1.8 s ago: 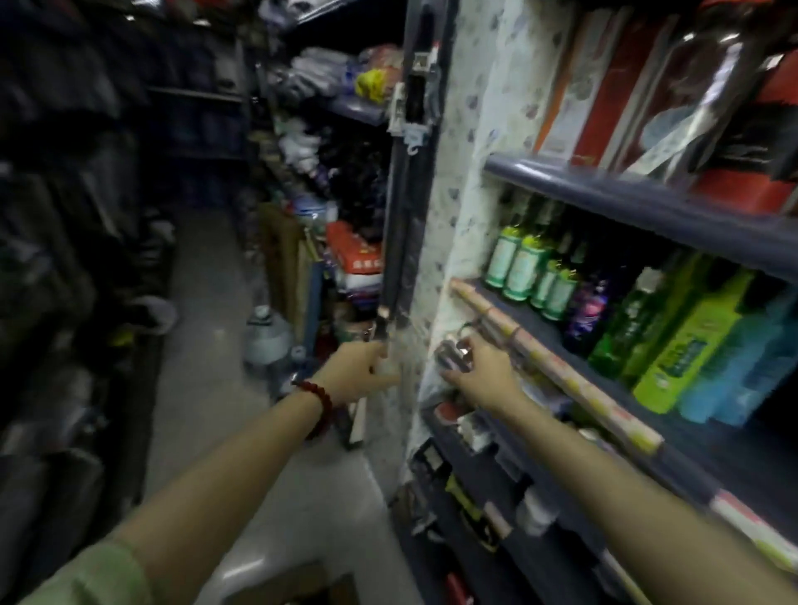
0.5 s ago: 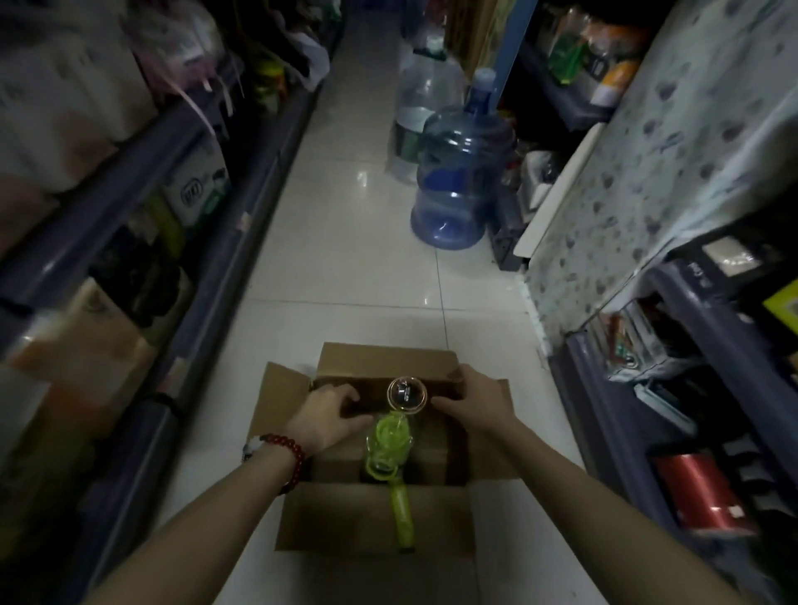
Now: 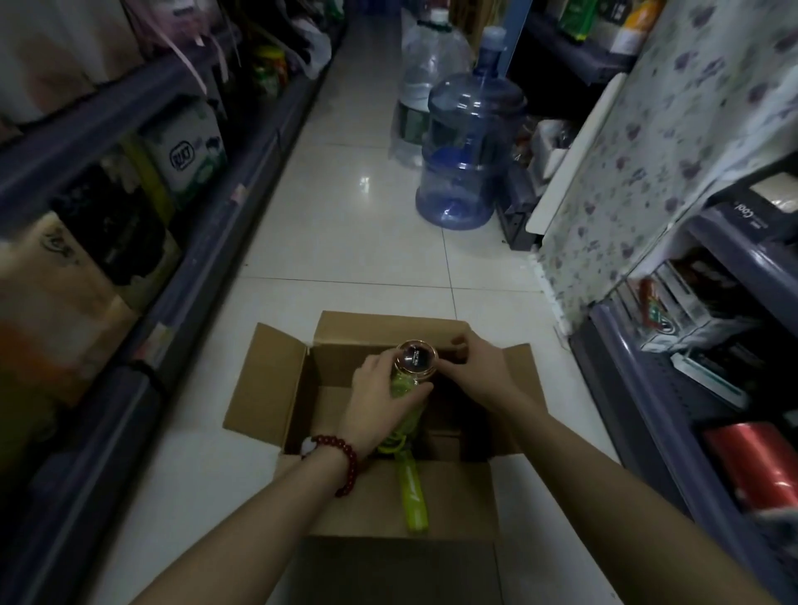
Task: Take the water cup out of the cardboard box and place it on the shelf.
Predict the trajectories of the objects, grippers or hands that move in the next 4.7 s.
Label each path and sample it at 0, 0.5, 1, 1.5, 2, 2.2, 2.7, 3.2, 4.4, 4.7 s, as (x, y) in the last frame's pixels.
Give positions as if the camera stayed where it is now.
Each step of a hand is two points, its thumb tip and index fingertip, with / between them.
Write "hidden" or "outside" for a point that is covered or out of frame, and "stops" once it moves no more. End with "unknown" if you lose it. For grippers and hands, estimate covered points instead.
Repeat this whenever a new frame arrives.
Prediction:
green sports bottle with strap: (401, 418) (377, 406) (352, 404) (347, 404) (358, 372) (364, 331) hidden hidden hidden hidden
gold thermos: (415, 372) (413, 378) (403, 381) (407, 386) (444, 357) (477, 327) outside hidden hidden hidden
left hand: (429, 383)/(405, 350) (388, 377)/(371, 351) (352, 369)/(340, 348) (351, 402)/(334, 349) (378, 381)/(351, 336) (384, 334)/(349, 285) outside unknown
right hand: (430, 359)/(451, 340) (410, 357)/(428, 341) (379, 369)/(411, 336) (392, 379)/(421, 337) (432, 349)/(463, 311) (461, 310)/(512, 273) outside unknown

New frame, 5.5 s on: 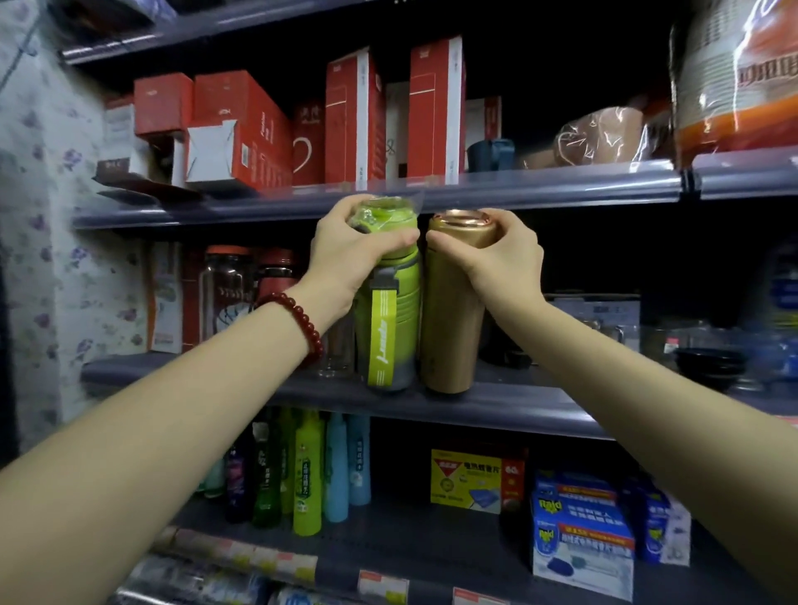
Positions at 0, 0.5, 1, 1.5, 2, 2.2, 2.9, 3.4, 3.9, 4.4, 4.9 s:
green sports bottle with strap: (388, 296) (434, 297) (450, 300) (440, 308) stops
gold thermos: (454, 302) (498, 296) (508, 309) (492, 318) (490, 313) (491, 313) (498, 313) stops
left hand: (418, 236)/(389, 206) (470, 255)/(439, 217) (499, 248)/(465, 224) (476, 232)/(452, 232) (442, 233)/(442, 249) (436, 285)/(431, 273) (459, 340)/(428, 301) (460, 347)/(420, 316) (467, 355)/(424, 331) (472, 355)/(430, 327) (461, 357)/(424, 321)
right hand: (428, 232)/(465, 214) (499, 227)/(534, 211) (509, 234)/(540, 224) (484, 245)/(507, 236) (472, 261)/(500, 245) (467, 299)/(501, 272) (479, 340)/(500, 309) (491, 347)/(502, 316) (474, 352)/(506, 318) (490, 359)/(502, 334) (484, 354)/(495, 332)

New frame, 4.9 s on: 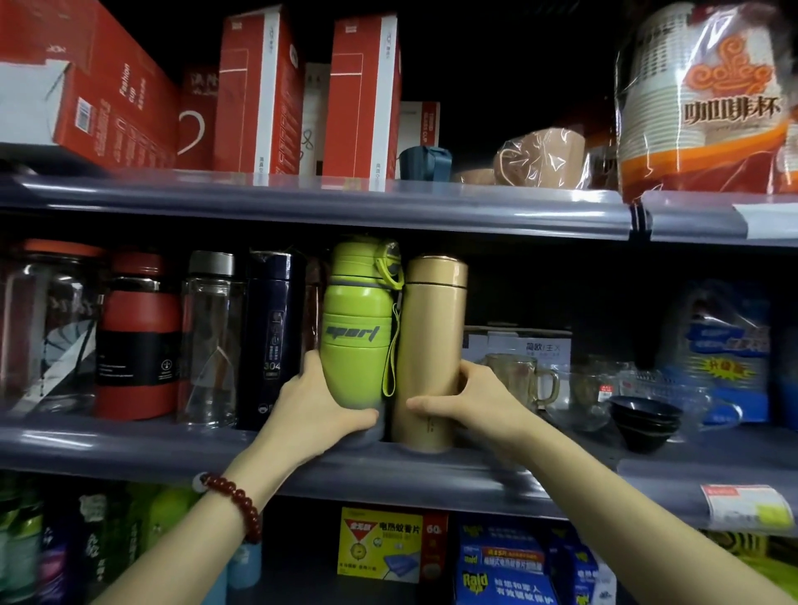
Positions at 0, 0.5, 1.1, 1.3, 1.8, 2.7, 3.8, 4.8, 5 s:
left hand: (379, 409)/(337, 358) (378, 427)/(326, 391) (322, 425)/(310, 401) (297, 420)/(307, 396) (214, 414)/(214, 382) (220, 385)/(197, 336) (220, 402)/(210, 363) (196, 409)/(194, 364) (171, 406)/(176, 367)
right hand: (406, 410)/(423, 375) (404, 412)/(438, 379) (408, 419)/(451, 387) (408, 434)/(447, 395) (324, 427)/(358, 387) (236, 387)/(292, 354) (232, 391)/(281, 362) (247, 400)/(289, 378) (236, 403)/(291, 370)

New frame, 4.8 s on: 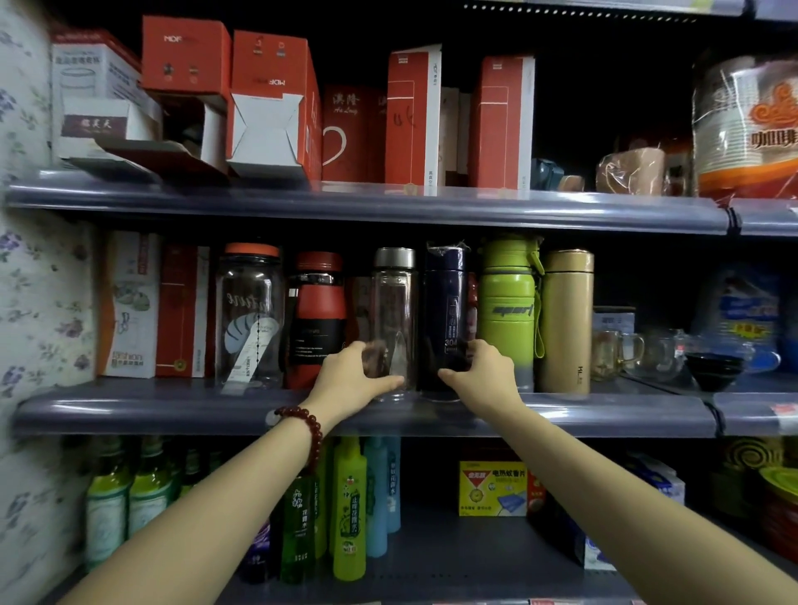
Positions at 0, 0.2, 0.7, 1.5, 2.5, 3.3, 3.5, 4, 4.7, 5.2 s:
left hand: (404, 376)/(374, 344) (389, 374)/(368, 345) (318, 385)/(303, 346) (226, 386)/(209, 345) (257, 367)/(229, 317) (267, 366)/(224, 309) (270, 353)/(227, 311) (254, 365)/(238, 321) (258, 362)/(233, 311) (262, 359)/(227, 310)
right hand: (441, 366)/(461, 349) (440, 368)/(466, 342) (380, 381)/(400, 351) (309, 376)/(337, 348) (286, 368)/(325, 337) (284, 360)/(327, 330) (288, 359)/(328, 328) (284, 364)/(338, 329) (287, 367)/(336, 337) (285, 367)/(335, 337)

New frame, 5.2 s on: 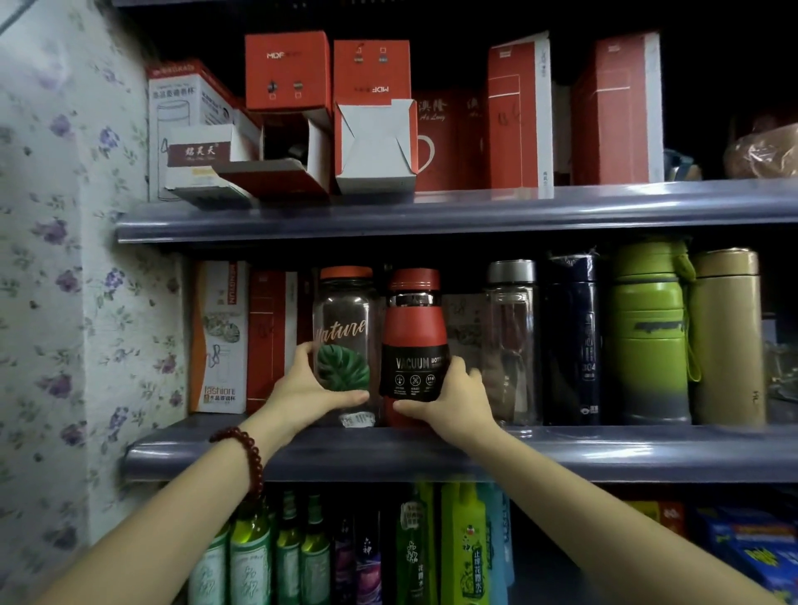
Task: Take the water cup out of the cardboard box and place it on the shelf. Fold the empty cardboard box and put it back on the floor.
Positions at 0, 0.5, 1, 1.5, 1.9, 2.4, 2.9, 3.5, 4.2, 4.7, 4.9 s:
red bottle with black label: (415, 347) (413, 349) (414, 350) (413, 352) (424, 351) (430, 352) (432, 350) (432, 350) hidden hidden hidden
left hand: (370, 394)/(322, 339) (367, 395)/(326, 367) (367, 399)/(330, 368) (364, 400)/(331, 369) (371, 406)/(345, 370) (368, 426)/(346, 374) (360, 436)/(327, 391) outside/(267, 566) unknown
right hand: (394, 402)/(440, 365) (396, 403)/(439, 364) (401, 397)/(432, 372) (399, 406)/(433, 352) (401, 400)/(447, 345) (406, 404)/(447, 359) (440, 423)/(455, 389) (450, 533)/(439, 473) unknown

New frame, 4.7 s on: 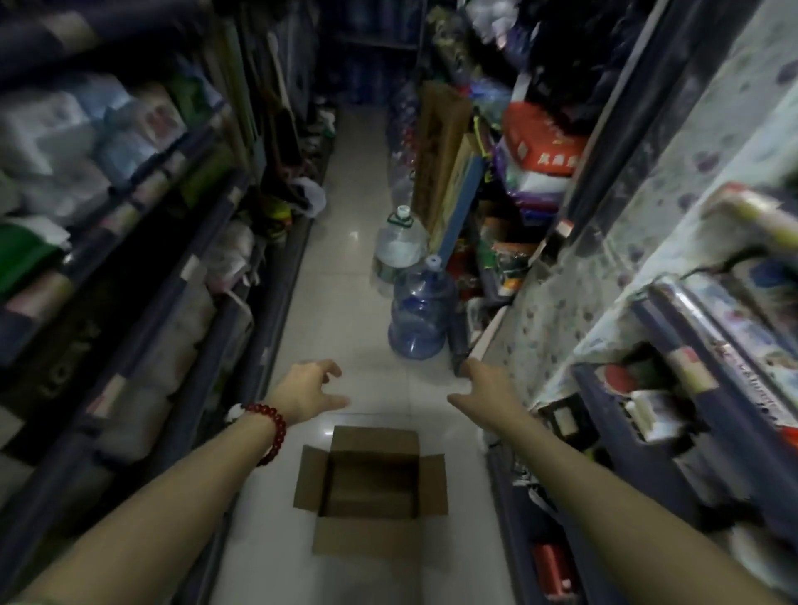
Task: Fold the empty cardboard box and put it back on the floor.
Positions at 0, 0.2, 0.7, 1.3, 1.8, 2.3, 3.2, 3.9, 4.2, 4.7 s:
brown cardboard box: (370, 489) (370, 489) (370, 489) (351, 533) (359, 536) (378, 519) (364, 548) (356, 596) outside outside
left hand: (353, 399)/(340, 374) (341, 437)/(328, 417) (327, 463)/(316, 446) (346, 455)/(339, 442) (356, 477)/(354, 461) (360, 486)/(355, 462) (337, 472)/(328, 455) (349, 485)/(350, 470) (347, 487)/(348, 472) (354, 505)/(348, 473)
right hand: (449, 393)/(461, 370) (425, 430)/(438, 410) (419, 463)/(430, 451) (420, 472)/(436, 456) (381, 477)/(388, 459) (402, 462)/(421, 427) (401, 483)/(411, 462) (380, 543)/(390, 503) (374, 563)/(388, 515) (380, 564)/(391, 511)

